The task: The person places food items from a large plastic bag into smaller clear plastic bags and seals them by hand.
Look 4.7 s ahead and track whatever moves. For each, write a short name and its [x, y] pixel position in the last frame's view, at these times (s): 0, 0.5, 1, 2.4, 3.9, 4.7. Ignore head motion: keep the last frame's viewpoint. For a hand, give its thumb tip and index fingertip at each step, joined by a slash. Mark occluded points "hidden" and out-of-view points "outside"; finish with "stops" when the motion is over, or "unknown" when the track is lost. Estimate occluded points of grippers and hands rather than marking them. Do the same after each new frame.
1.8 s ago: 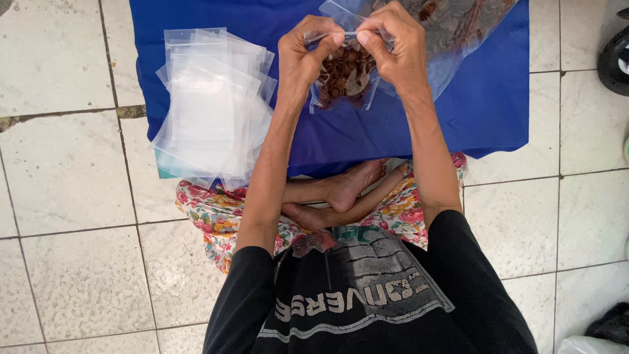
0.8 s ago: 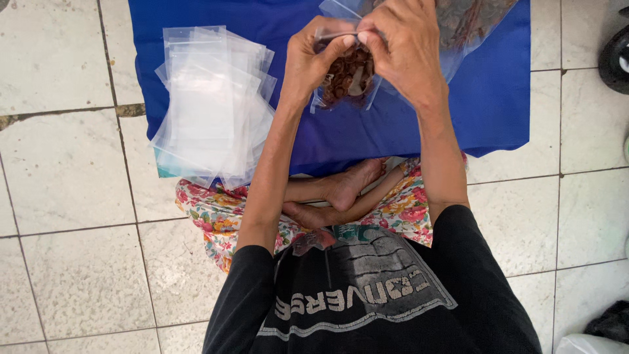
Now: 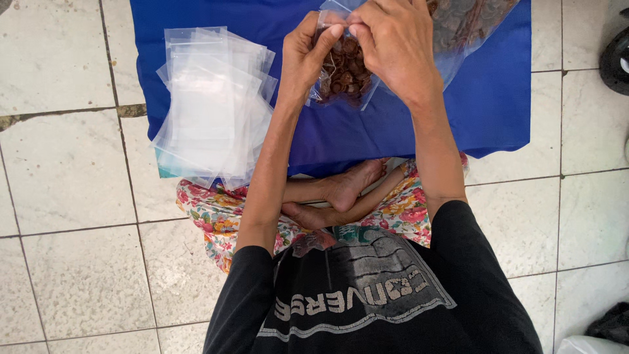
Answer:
small clear zip bag filled with brown food: [343, 63] [341, 63] [343, 50] [340, 59] stops
left hand: [339, 28]/[345, 26] [340, 24]/[341, 27] [320, 18]/[324, 22] [339, 33]/[339, 26] [345, 35]/[340, 35] [344, 33]/[342, 30]
right hand: [353, 24]/[357, 27] [346, 23]/[357, 27] [385, 22]/[381, 15] [361, 30]/[358, 26] [349, 30]/[346, 31] [348, 27]/[349, 26]

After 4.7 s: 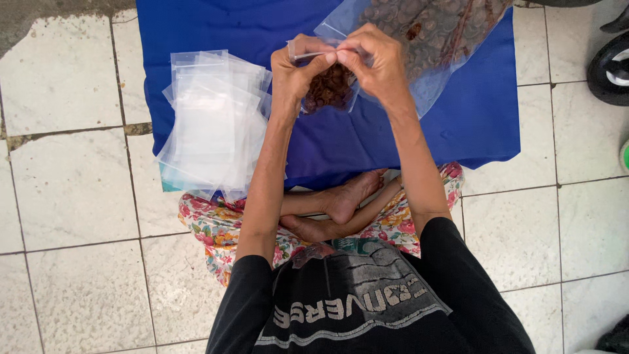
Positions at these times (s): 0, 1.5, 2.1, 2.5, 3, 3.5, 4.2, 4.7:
small clear zip bag filled with brown food: [329, 79] [328, 65] [323, 62] [320, 44] [310, 49] [316, 55] [323, 44] [300, 26]
left hand: [334, 55]/[332, 53] [306, 35]/[308, 31] [301, 26]/[301, 28] [312, 54]/[291, 10] [303, 52]/[301, 35] [314, 65]/[310, 46] [314, 64]/[306, 37] [327, 43]/[263, 7]
right hand: [337, 50]/[338, 49] [364, 37]/[358, 38] [346, 46]/[345, 37] [352, 42]/[348, 34] [332, 74]/[323, 46] [330, 77]/[326, 53] [335, 63]/[337, 26] [307, 45]/[313, 16]

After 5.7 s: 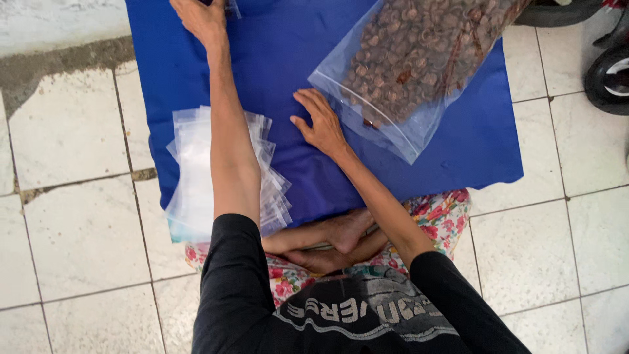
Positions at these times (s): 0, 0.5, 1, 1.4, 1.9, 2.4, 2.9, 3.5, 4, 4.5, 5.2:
small empty clear zip bag: hidden hidden hidden [212, 138] [228, 131] [248, 129] [305, 105] [296, 111] [304, 97] stops
right hand: [293, 115]/[295, 94] [292, 136]/[294, 117] [312, 122]/[307, 118] [333, 133]/[327, 125] [330, 129]/[326, 119] [331, 125]/[328, 118] [331, 112]/[328, 99] [332, 126]/[330, 97] [329, 124]/[329, 104] [338, 115]/[337, 102] [342, 115]/[338, 103]

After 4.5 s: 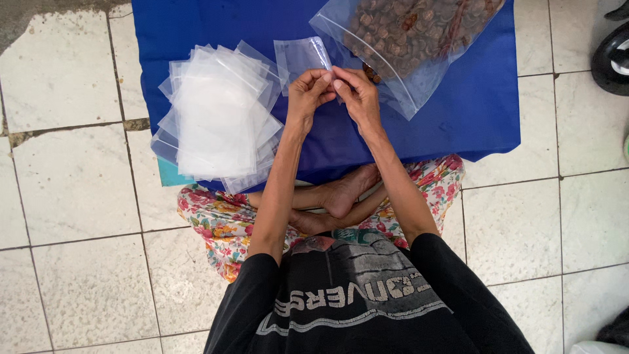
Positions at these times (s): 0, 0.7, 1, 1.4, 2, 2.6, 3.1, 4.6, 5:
left hand: [327, 75]/[330, 75] [333, 76]/[337, 75] [334, 77]/[335, 77] [333, 78]/[336, 79] [332, 79]/[335, 81] [335, 78]/[335, 80] [333, 78]/[333, 80] [324, 88]/[310, 54] [328, 91]/[312, 64]
right hand: [336, 82]/[335, 68] [340, 82]/[336, 70] [337, 86]/[334, 73] [338, 81]/[334, 74] [339, 86]/[337, 74] [344, 77]/[336, 81] [341, 81]/[334, 79] [332, 88]/[331, 84] [328, 82]/[329, 63]

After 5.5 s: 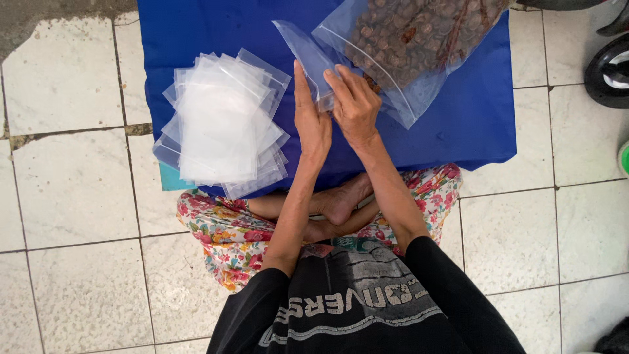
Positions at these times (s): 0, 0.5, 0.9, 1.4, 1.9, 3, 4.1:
small empty clear zip bag: [310, 63] [306, 57] [313, 57] [292, 74] [291, 75] [325, 79] [317, 87]
left hand: [319, 99]/[296, 64] [316, 98]/[299, 60] [330, 110]/[308, 74] [302, 75]/[303, 64] [307, 83]/[292, 50] [334, 107]/[341, 45] [337, 116]/[322, 70]
right hand: [340, 78]/[328, 71] [326, 112]/[318, 86] [325, 109]/[319, 69] [299, 128]/[302, 92] [353, 99]/[323, 96] [341, 88]/[329, 84] [374, 75]/[373, 54]

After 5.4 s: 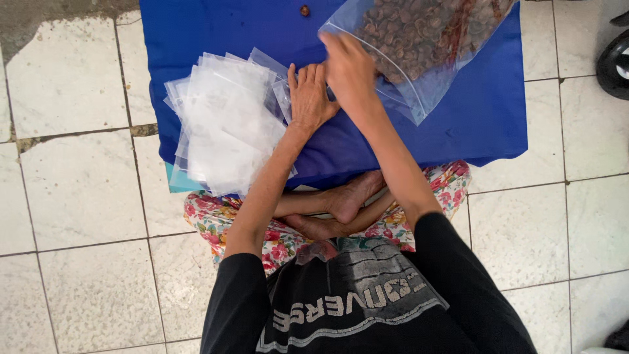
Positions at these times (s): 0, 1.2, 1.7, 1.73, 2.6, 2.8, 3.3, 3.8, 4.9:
small empty clear zip bag: [314, 93] [327, 85] stops
left hand: [344, 95]/[327, 66] [344, 99]/[331, 66] [344, 99]/[332, 66] [344, 99]/[332, 67] [361, 98]/[334, 66] stops
right hand: [334, 49]/[323, 34] [378, 81]/[372, 67] [374, 82]/[370, 60] [373, 83]/[367, 62] [388, 66]/[386, 55] [386, 66]/[389, 53] [373, 70]/[373, 54] [388, 69]/[378, 54] [383, 63]/[381, 61]

